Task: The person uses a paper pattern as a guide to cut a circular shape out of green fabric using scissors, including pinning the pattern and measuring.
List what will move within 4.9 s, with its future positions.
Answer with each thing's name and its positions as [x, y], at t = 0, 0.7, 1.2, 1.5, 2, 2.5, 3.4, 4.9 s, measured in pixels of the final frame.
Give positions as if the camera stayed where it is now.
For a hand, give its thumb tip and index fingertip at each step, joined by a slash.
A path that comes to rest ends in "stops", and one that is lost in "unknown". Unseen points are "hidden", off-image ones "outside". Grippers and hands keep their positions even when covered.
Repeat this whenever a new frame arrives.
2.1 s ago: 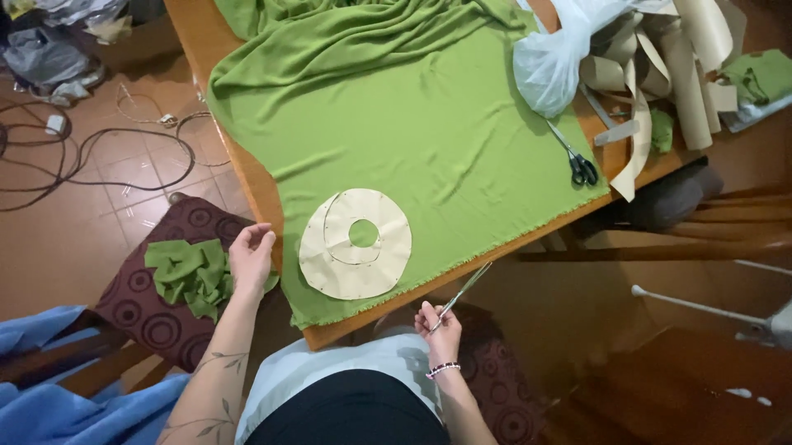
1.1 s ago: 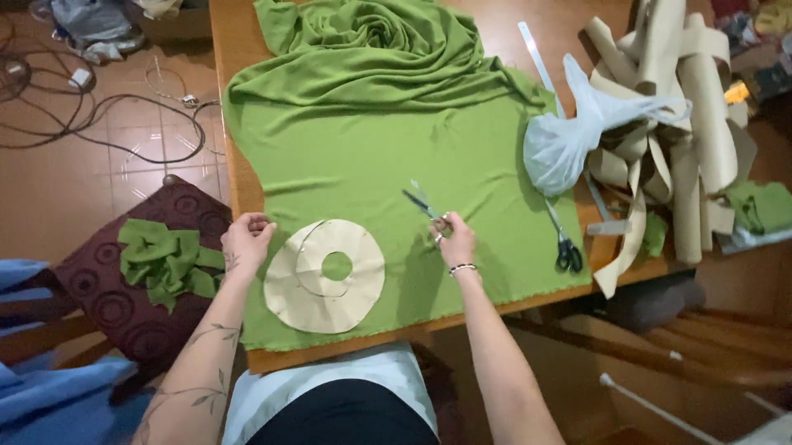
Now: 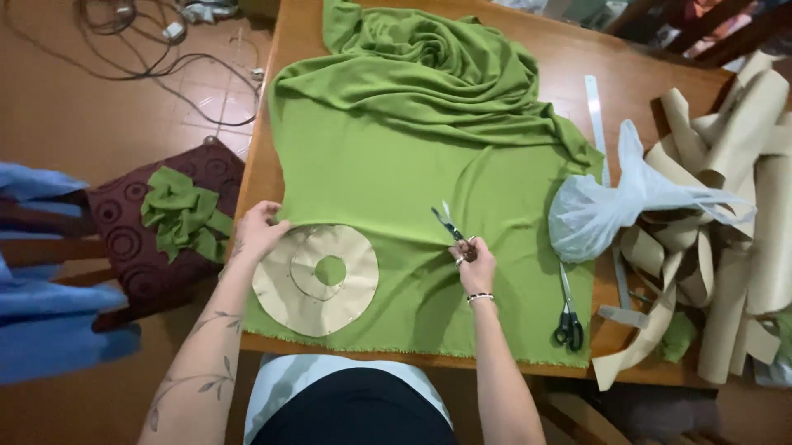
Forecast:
large green fabric: [415, 192] [416, 197] [421, 197] [424, 195] [422, 185] [427, 180] [425, 167] [358, 133]
round paper pattern: [316, 279] [312, 273] [312, 273] [321, 277] [343, 284] [369, 301] [409, 338] [336, 284]
silver metal scissors: [457, 235] [438, 330] [369, 333] [385, 346] [402, 353] [427, 379] [484, 437] [468, 443]
left hand: [287, 223]/[280, 209] [367, 176]/[375, 172] [376, 172]/[376, 179] [380, 162]/[386, 165] [385, 157]/[385, 163] [391, 166]/[395, 166] [388, 180]/[385, 178] [405, 65]/[427, 72]
right hand: [448, 251]/[461, 249] [407, 328]/[418, 341] [355, 332]/[364, 350] [367, 341]/[372, 356] [390, 354]/[391, 368] [413, 370]/[414, 390] [474, 413]/[479, 444] [395, 420]/outside

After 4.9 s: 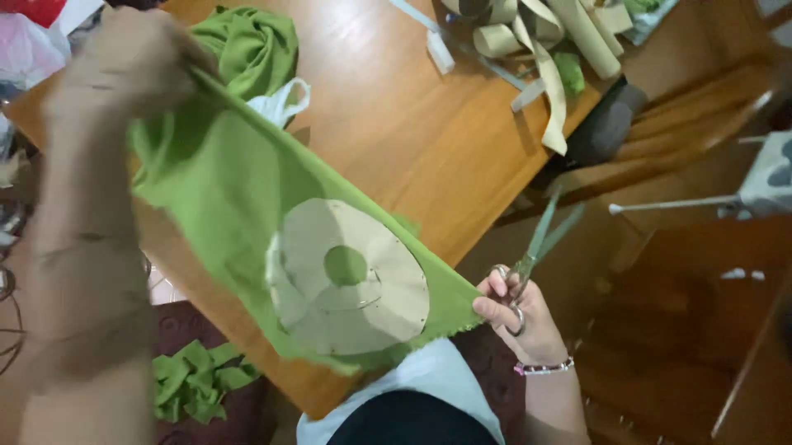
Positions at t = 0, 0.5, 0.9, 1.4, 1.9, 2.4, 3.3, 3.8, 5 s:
large green fabric: [235, 173] [316, 109] [320, 115] [309, 140] [315, 115] [324, 99] [318, 111] [312, 113] [331, 96]
round paper pattern: [346, 279] [454, 139] [450, 148] stops
silver metal scissors: [526, 263] [577, 127] [522, 126] [489, 130] [397, 168] [409, 190] [423, 173] [417, 179] [412, 199]
translucent white plastic bag: [280, 105] [280, 105] [280, 105] [280, 105] [280, 105] [280, 105] [279, 236] [295, 265] [335, 24]
left hand: [204, 87]/[225, 74] [394, 21]/[397, 18] [425, 71]/[415, 41] [298, 217]/[285, 216] [317, 190]/[315, 194] [374, 138]/[370, 145] [307, 263]/[314, 263] [325, 232]/[308, 206] [382, 284]/[376, 280]
right hand: [475, 304]/[505, 298] [540, 142]/[562, 146] [516, 140]/[526, 142] [470, 148]/[483, 144] [383, 185]/[396, 188] [391, 210]/[406, 199] [400, 194]/[416, 196] [400, 208]/[415, 207] [402, 221]/[409, 217]

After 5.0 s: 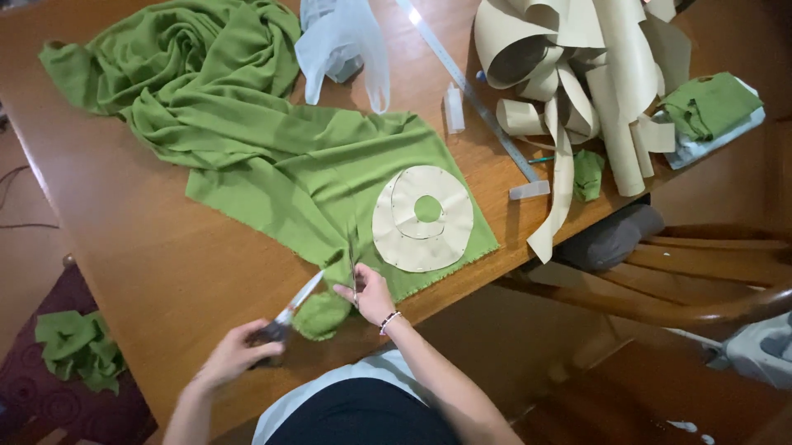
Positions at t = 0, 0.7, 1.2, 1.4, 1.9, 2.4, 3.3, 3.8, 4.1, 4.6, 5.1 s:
large green fabric: [278, 148] [262, 151] [318, 123] [318, 123] [318, 123] [296, 170] [298, 185] [307, 221] [300, 218] [292, 222] [285, 219]
silver metal scissors: [354, 266] [437, 271] [455, 261] [453, 247] [373, 285] [340, 302] [476, 234] [460, 265] [475, 255] [462, 225] [477, 223]
black-handled scissors: [283, 319] [342, 171] [370, 113] [373, 106] stops
left hand: [286, 348]/[285, 338] [343, 189]/[337, 183] [367, 120]/[366, 107] [359, 118]/[354, 87] [265, 196]/[234, 175] [189, 208]/[185, 203] [332, 341]/[326, 312] [300, 386]/[294, 347] [333, 331]/[316, 314] [265, 284]/[235, 264] [291, 270]/[264, 247]
right hand: [333, 288]/[344, 283] [414, 267]/[405, 276] [435, 260]/[441, 275] [438, 257]/[445, 257] [375, 305]/[386, 290] [358, 315]/[357, 301] [472, 248]/[482, 243] [464, 281]/[474, 275] [475, 275]/[486, 270] [443, 244]/[459, 249] [458, 235]/[473, 249]

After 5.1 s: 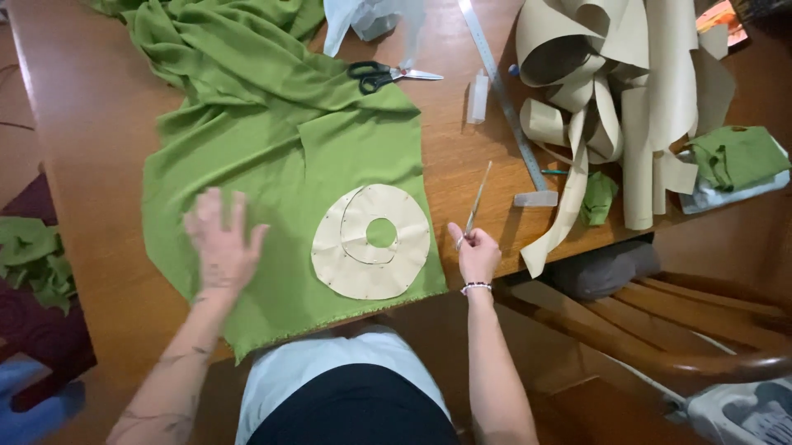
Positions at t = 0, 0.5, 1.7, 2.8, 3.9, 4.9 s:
large green fabric: [272, 167] [277, 155] [302, 189] [288, 179] [292, 165] [287, 170]
round paper pattern: [371, 242] [371, 242] [386, 251] [376, 250] stops
silver metal scissors: [471, 219] [472, 282] [469, 264] [470, 267] [461, 262] [455, 251]
left hand: [266, 221]/[243, 190] [413, 254]/[419, 221] [433, 287]/[433, 277] [442, 200]/[441, 205] [441, 217]/[445, 210] [439, 221]/[446, 209]
right hand: [450, 227]/[461, 244] [445, 286]/[450, 311] [465, 281]/[474, 291] [467, 293]/[486, 292] [452, 279]/[472, 286] [445, 267]/[466, 276]

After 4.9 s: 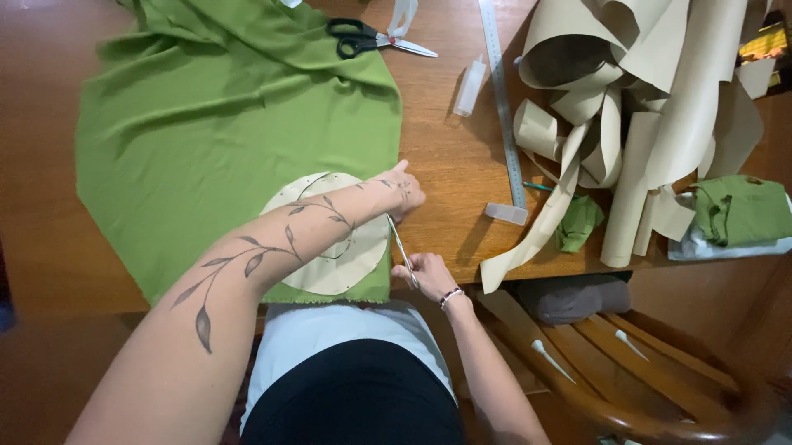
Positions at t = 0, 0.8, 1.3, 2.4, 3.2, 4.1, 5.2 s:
large green fabric: [241, 130] [241, 136] [240, 142] [241, 151] [239, 150] [230, 143] [245, 154]
silver metal scissors: [405, 256] [408, 240] [417, 248] [390, 198] [385, 191] [388, 184] [379, 170]
left hand: [400, 218]/[412, 206] [404, 220]/[409, 215] [422, 197]/[425, 208] [418, 189]/[423, 181] [418, 175]/[421, 169] [413, 127]/[413, 123] [418, 127]/[417, 127]
right hand: [389, 270]/[409, 284] [395, 263]/[421, 273] [406, 251]/[415, 260] [423, 232]/[422, 225] [431, 217]/[425, 207] [444, 171]/[432, 159] [408, 189]/[419, 176]

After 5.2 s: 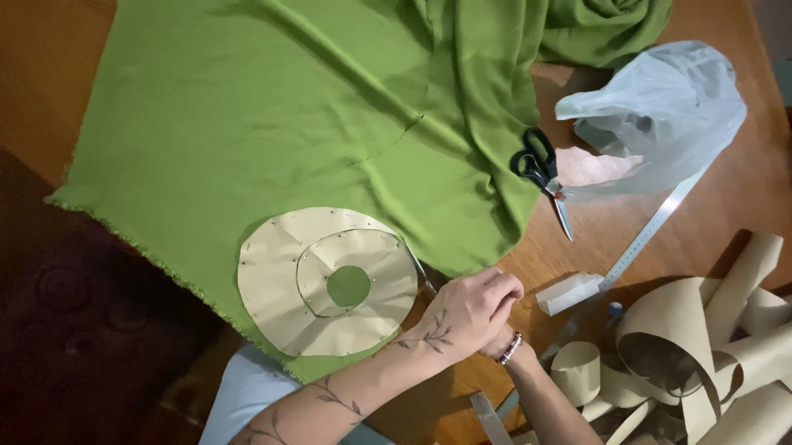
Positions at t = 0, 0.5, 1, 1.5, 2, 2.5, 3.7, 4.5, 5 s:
large green fabric: [322, 124] [316, 139] stops
silver metal scissors: [424, 276] [436, 298] [432, 293] [438, 291] [439, 287] [441, 285] [431, 259] [423, 256] [421, 252]
left hand: [494, 280]/[493, 280] [396, 279]/[376, 229] [388, 285]/[372, 233] [384, 287]/[369, 234] [383, 284]/[357, 230] [382, 289]/[355, 232] [326, 284]/[292, 237] [324, 291]/[293, 240] [325, 291]/[294, 239]
right hand: [435, 326]/[452, 318] [425, 338]/[456, 334] [427, 337]/[456, 328] [438, 339]/[465, 321] [441, 332]/[468, 316] [446, 327]/[473, 309] [451, 299]/[474, 275] [446, 296]/[473, 266] [446, 292]/[469, 259]

